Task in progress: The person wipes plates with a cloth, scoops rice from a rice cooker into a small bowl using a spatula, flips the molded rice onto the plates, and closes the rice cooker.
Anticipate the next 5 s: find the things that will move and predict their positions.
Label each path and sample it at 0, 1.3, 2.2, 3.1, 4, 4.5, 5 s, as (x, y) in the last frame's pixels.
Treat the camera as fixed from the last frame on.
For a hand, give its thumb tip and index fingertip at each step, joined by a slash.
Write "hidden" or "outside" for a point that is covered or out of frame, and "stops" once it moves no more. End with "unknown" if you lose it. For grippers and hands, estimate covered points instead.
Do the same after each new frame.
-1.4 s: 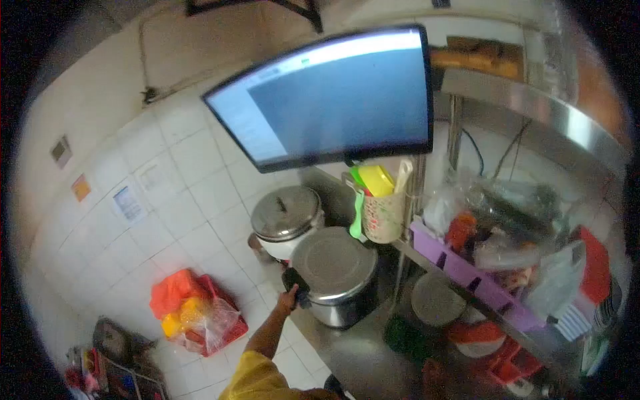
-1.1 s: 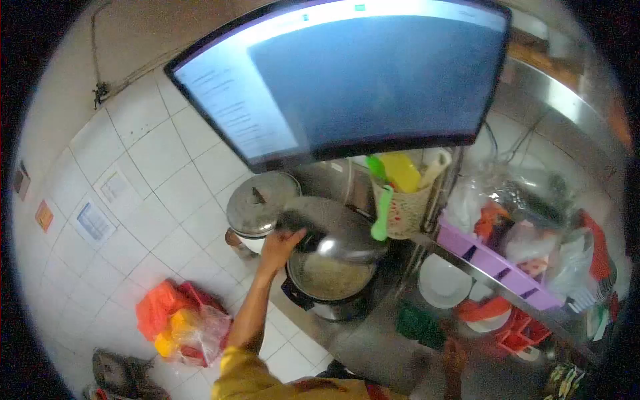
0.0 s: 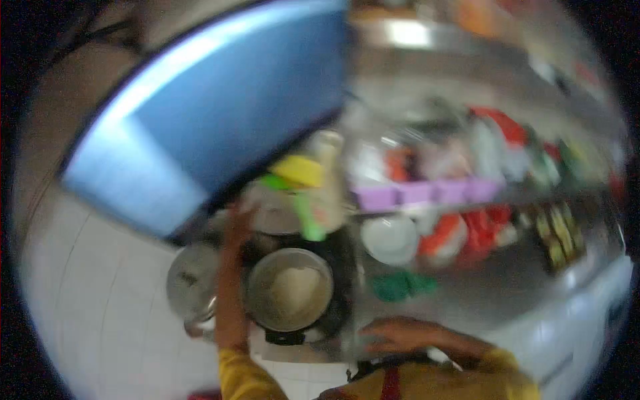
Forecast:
red cloth: hidden (487, 304) (463, 269) (503, 284) (513, 278) (445, 262) (436, 322)
small flat white plate: hidden (438, 251) (467, 263) (510, 273) (522, 258) stops
deep white plate: (390, 238) (390, 238) (390, 238) (390, 238) (397, 243) (437, 274) (452, 288)
left hand: (261, 208)/(250, 192) (430, 250)/(417, 249) (448, 275)/(445, 283) (481, 275)/(478, 280) (383, 246)/(381, 245) (422, 283)/(412, 285) (435, 296)/(431, 297)
right hand: (375, 351)/(367, 338) (493, 290)/(489, 288) (473, 264)/(469, 258) (501, 289)/(507, 277) (519, 266)/(516, 268) (454, 262)/(451, 252) (442, 308)/(439, 304)

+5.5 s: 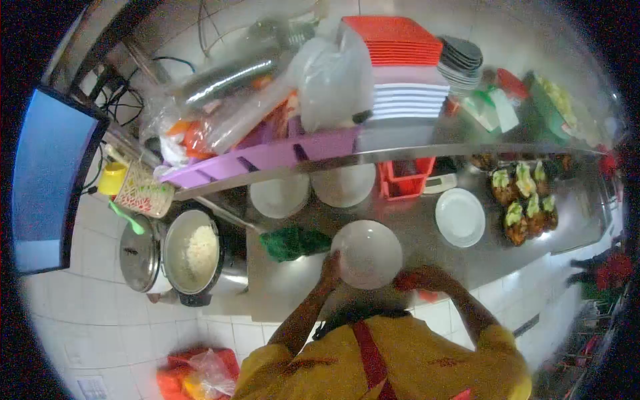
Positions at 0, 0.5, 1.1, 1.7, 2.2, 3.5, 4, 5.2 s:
red cloth: (415, 287) (410, 282) (405, 279) (307, 242) (303, 276) (377, 285) (319, 316) (319, 316)
deep white plate: (367, 254) (404, 239) stops
deep white plate: (279, 194) (279, 194) (276, 195) (298, 261) (273, 288) (327, 285) (298, 298) (298, 298)
left hand: (340, 252)/(342, 252) (299, 221)/(295, 217) (254, 209)/(258, 205) (271, 279)/(266, 273) (242, 298)/(249, 293) (300, 280)/(305, 284) (275, 262)/(282, 262) (208, 282)/(251, 242)
right hand: (398, 287)/(402, 286) (404, 277)/(406, 275) (400, 276)/(402, 267) (302, 240)/(299, 235) (306, 284)/(293, 275) (350, 246)/(342, 239) (338, 217)/(309, 151) (245, 374)/(247, 363)

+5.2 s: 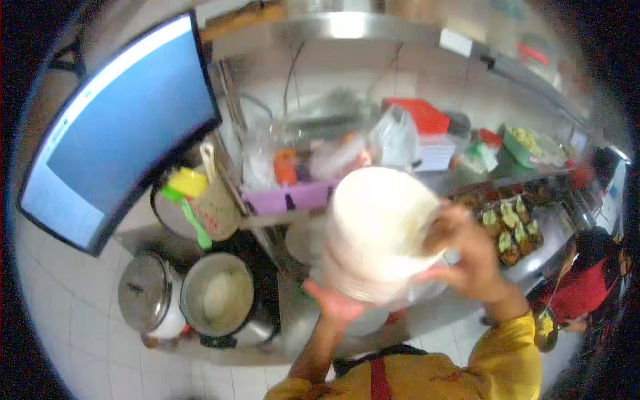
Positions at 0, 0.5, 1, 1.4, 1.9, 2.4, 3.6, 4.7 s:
stack of orange paper bowls in plastic sleeve: (370, 245) (328, 341) (355, 363) (376, 369) (344, 388) (356, 388) (389, 352) (370, 337)
left hand: (303, 285)/(341, 251) (295, 346)/(312, 336) (287, 378)/(298, 367) (294, 385)/(308, 377) (322, 396)/(317, 384) (313, 384)/(321, 376) (339, 372)/(343, 362) (361, 357)/(344, 328)
right hand: (426, 277)/(441, 246) (362, 330)/(355, 322) (467, 220)/(455, 217) (431, 289)/(417, 288) (433, 262)/(419, 237) (414, 305)/(397, 311) (409, 341)/(389, 336) (408, 324)/(397, 318)

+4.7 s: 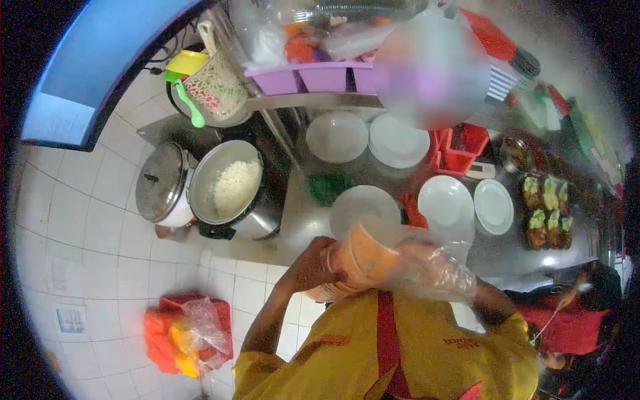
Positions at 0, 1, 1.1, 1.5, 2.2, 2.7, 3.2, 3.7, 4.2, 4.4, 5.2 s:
stack of orange paper bowls in plastic sleeve: (345, 265) (318, 201) (330, 176) (369, 157) (363, 154) stops
orange paper bowl: (372, 252) (518, 180) (507, 193) (495, 243) (431, 254) stops
small yellow bowl: (186, 62) (186, 62) (186, 62) (186, 62) (186, 62) (184, 61) (170, 86) (204, 281) (221, 275) (206, 201) (238, 181)
white rice spatula: (207, 37) (207, 37) (207, 37) (207, 37) (207, 37) (205, 46) (194, 47) (276, 184) (317, 250) (313, 247) (287, 275)
left hand: (343, 281)/(336, 242) (290, 205)/(297, 206) (304, 180)/(308, 180) (353, 161)/(347, 153) (211, 162)/(208, 157) (168, 62)/(175, 72) (143, 101)/(152, 92) (198, 274)/(201, 273) (227, 272)/(227, 260) (214, 208)/(211, 190) (240, 188)/(240, 175)
right hand: (402, 265)/(393, 251) (554, 197)/(546, 184) (543, 208)/(535, 198) (518, 248)/(513, 249) (425, 272)/(431, 254) (203, 31)/(219, 20) (202, 20)/(204, 18) (317, 158)/(312, 161) (335, 252)/(338, 249) (329, 253)/(333, 254) (292, 296)/(292, 300)

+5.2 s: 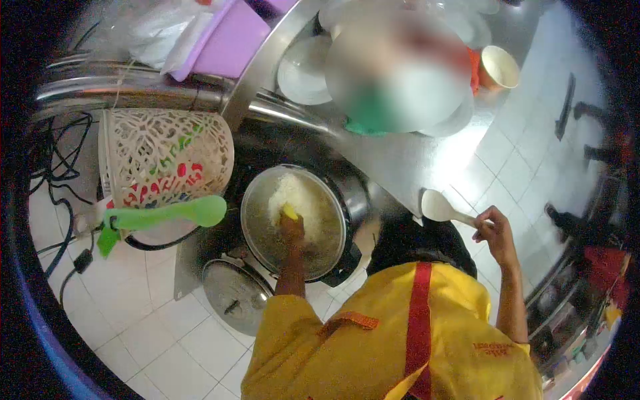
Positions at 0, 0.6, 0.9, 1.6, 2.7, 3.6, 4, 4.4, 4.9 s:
small yellow bowl: (290, 212) (297, 209) (305, 210) (278, 236) (278, 249) (281, 250) (276, 247) (284, 246) (352, 205)
white rice spatula: (450, 212) (447, 211) (448, 213) (341, 210) (287, 217) (263, 228) (281, 225) (267, 222) (490, 96)
left hand: (300, 214)/(285, 206) (306, 212)/(300, 199) (312, 209)/(309, 203) (253, 246)/(270, 227) (290, 243)/(269, 247) (274, 258)/(266, 244) (279, 252)/(268, 243) (278, 256)/(272, 242) (341, 215)/(342, 190)
right hand: (479, 220)/(482, 223) (479, 220)/(481, 222) (479, 222)/(480, 226) (374, 223)/(369, 218) (294, 238)/(305, 221) (286, 238)/(285, 222) (290, 233)/(302, 216) (295, 231)/(305, 218) (505, 122)/(502, 115)

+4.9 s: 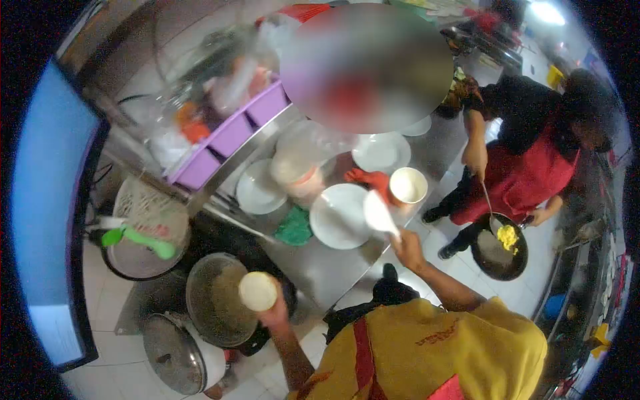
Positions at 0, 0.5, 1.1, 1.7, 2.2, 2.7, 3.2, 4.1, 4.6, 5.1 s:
small yellow bowl: (258, 291) (387, 183) (406, 188) (419, 190) (292, 279) (106, 203) (109, 222) (92, 241) stops
white rice spatula: (381, 216) (431, 169) (424, 176) (432, 177) (419, 218) (281, 251) (178, 223) (126, 208) (130, 209) (112, 183)
left hand: (247, 295)/(252, 278) (377, 175)/(385, 170) (412, 199)/(404, 179) (420, 195)/(412, 176) (280, 288)/(269, 271) (115, 229)/(74, 207) (119, 233)/(92, 218) (106, 312)/(57, 301) unknown
right hand: (388, 236)/(389, 231) (427, 184)/(426, 187) (425, 193)/(425, 192) (433, 199)/(434, 195) (427, 230)/(427, 229) (305, 268)/(303, 261) (226, 245)/(220, 229) (168, 205)/(159, 187) (171, 204)/(163, 188) (143, 172)/(147, 162)

